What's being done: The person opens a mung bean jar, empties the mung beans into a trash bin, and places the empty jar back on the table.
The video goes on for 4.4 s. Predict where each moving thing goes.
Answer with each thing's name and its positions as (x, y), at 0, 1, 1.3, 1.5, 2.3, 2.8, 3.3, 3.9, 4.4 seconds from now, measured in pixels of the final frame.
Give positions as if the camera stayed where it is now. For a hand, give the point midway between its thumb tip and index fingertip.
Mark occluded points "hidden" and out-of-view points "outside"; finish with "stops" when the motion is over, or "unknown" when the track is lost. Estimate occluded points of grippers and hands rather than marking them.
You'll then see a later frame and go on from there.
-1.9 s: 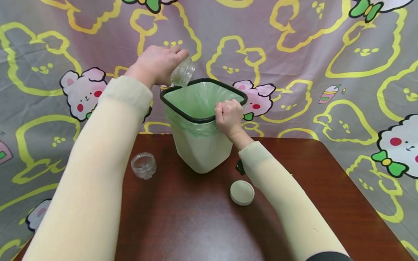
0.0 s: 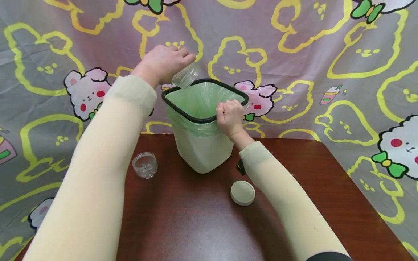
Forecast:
left hand: (178, 64) (180, 59) (183, 61) (183, 60) (184, 63) (186, 57) (184, 58) (186, 60) (182, 55)

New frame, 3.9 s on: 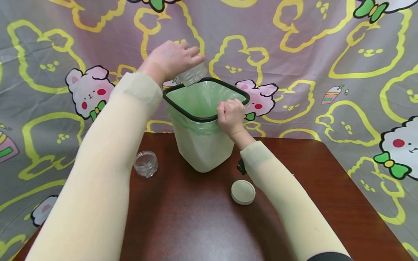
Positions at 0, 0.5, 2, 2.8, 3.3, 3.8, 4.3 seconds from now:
clear ribbed jar: (191, 71) (189, 66) (188, 48) (187, 50) (184, 46) (181, 46) (173, 59)
left hand: (187, 58) (183, 53) (192, 50) (194, 52) (190, 45) (187, 44) (177, 57)

